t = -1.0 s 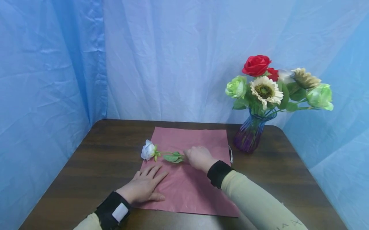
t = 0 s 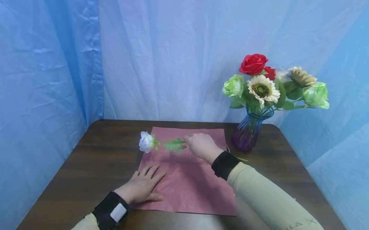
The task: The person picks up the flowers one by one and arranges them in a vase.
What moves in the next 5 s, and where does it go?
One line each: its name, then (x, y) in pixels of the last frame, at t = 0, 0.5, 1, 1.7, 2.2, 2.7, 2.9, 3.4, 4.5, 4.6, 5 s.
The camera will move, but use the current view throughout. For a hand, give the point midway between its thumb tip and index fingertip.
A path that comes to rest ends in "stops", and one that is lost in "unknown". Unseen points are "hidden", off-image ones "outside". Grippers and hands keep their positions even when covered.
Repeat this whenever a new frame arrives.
white artificial rose: (148, 142) (150, 137) (147, 134) (143, 137) (141, 138) (147, 133) (149, 131) (155, 120) (187, 111) (188, 102) (199, 82)
right hand: (187, 142) (192, 136) (190, 133) (190, 125) (192, 120) (196, 116) (199, 114) (209, 110) (233, 104) (233, 101) (238, 95)

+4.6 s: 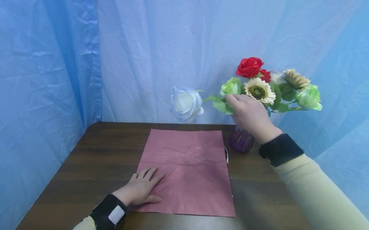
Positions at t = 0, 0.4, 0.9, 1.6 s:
white artificial rose: (187, 104) (197, 85) (202, 74) (212, 54)
right hand: (231, 103) (236, 97) (237, 93) (238, 86)

